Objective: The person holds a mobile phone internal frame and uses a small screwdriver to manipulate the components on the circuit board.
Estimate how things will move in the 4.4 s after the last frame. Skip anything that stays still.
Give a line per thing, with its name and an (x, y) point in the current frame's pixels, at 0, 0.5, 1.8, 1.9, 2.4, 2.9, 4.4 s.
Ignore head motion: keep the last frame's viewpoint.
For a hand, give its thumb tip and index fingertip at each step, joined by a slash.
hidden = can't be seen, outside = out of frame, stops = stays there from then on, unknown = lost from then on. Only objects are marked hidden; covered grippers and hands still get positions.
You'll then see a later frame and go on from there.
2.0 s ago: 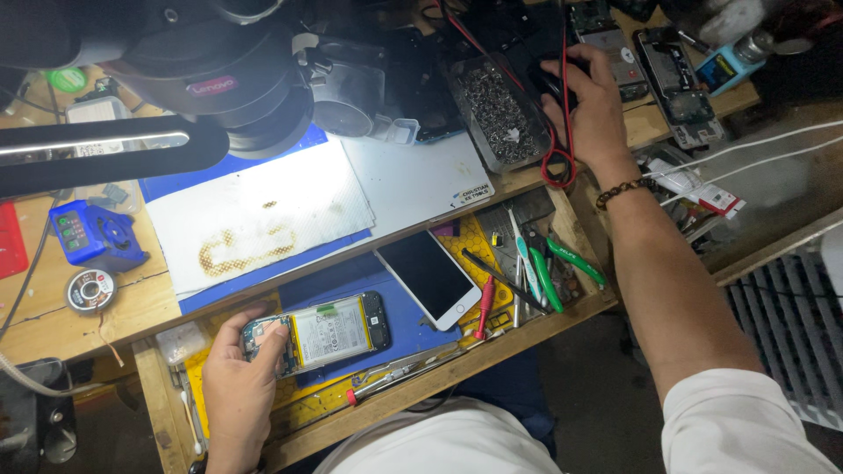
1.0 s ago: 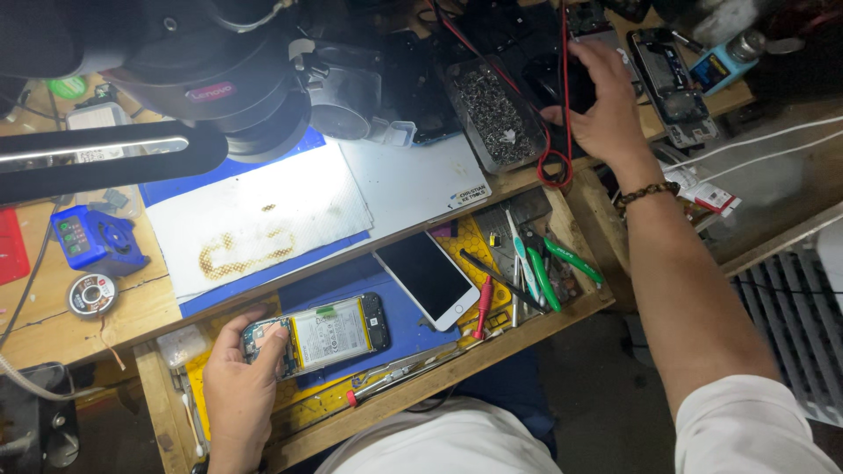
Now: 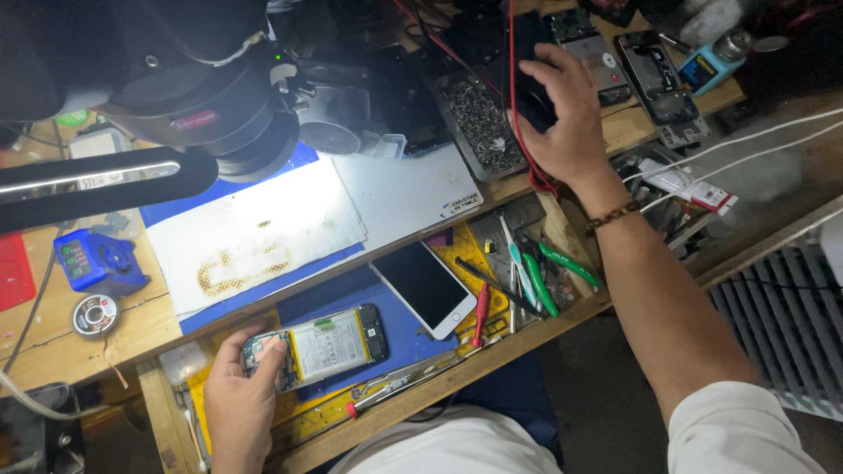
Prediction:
black computer mouse: (540, 96) (561, 89) (552, 93) stops
right hand: (511, 114)/(525, 66) (553, 78)/(558, 61) (534, 108)/(530, 75) (534, 106)/(532, 72) (536, 105)/(532, 73) (534, 106)/(531, 75) (534, 110)/(540, 67)

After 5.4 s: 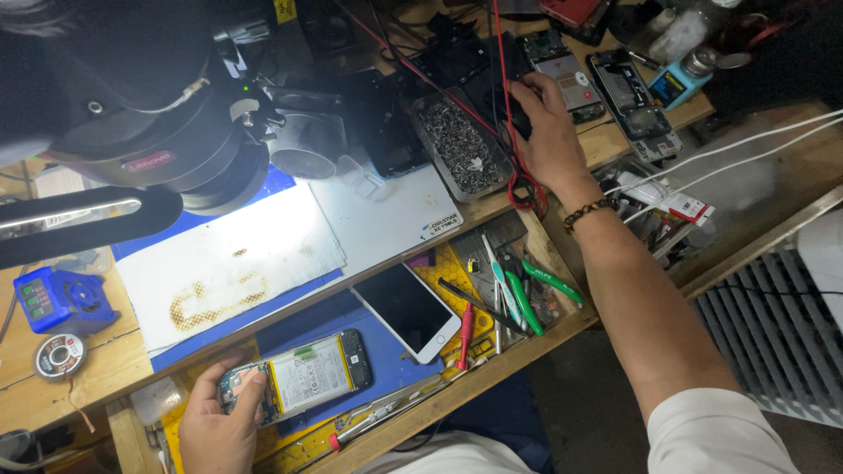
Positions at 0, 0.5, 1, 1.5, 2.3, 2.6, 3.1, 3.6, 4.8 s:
right hand: (505, 126)/(510, 83) (507, 126)/(501, 93) stops

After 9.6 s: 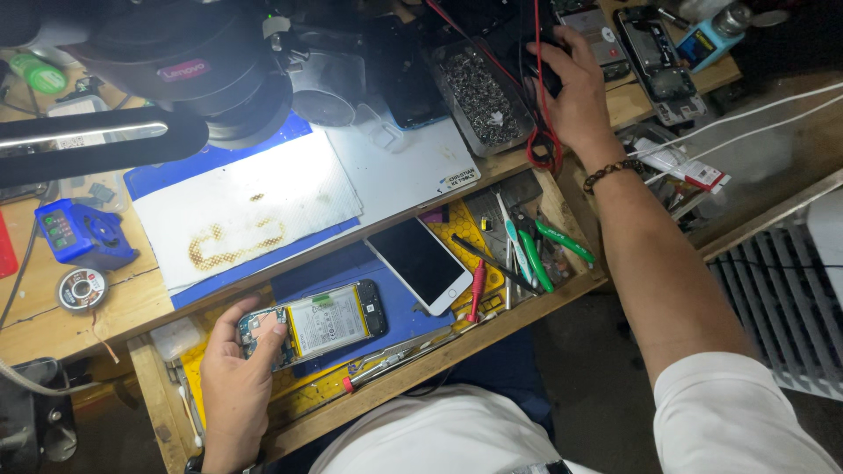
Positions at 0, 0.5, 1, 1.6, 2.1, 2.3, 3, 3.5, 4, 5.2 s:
opened phone frame with battery and circuit board: (314, 324) (304, 332) (281, 344) (269, 333) (272, 317) (263, 313) (263, 313) (293, 311) (322, 323) (298, 302)
left hand: (277, 326)/(259, 300) (269, 334)/(245, 303) (263, 336)/(242, 305) (242, 331)/(232, 312) (229, 304)/(214, 271) (231, 297)/(204, 262) (247, 292)/(210, 263) (240, 315)/(258, 280) (231, 331)/(244, 295) (256, 354)/(260, 311)
right hand: (532, 82)/(533, 47) (412, 270)/(406, 263) (287, 382)/(273, 317) (275, 318)/(268, 295) (284, 274)/(276, 264) (281, 273)/(273, 264) (275, 281)/(271, 270) (304, 263)/(294, 259) (308, 277)/(291, 282) (303, 321)/(285, 302)

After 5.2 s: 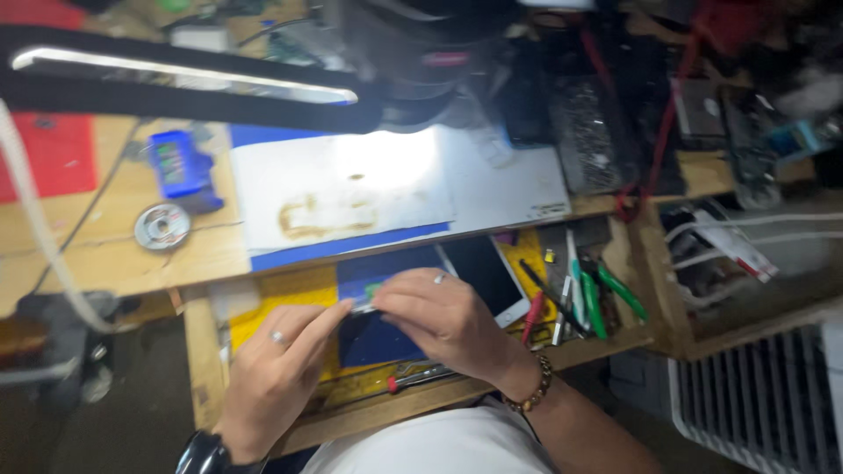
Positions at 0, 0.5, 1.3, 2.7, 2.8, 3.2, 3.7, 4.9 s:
opened phone frame with battery and circuit board: (382, 302) (368, 313) (366, 312) (373, 293) stops
left hand: (321, 342)/(343, 302) (331, 337)/(349, 314) (334, 341)/(353, 315) (324, 316)/(364, 300) stops
right hand: (385, 323)/(378, 301) (700, 212)/(704, 203) (392, 316)/(379, 308) (640, 130)/(657, 95) stops

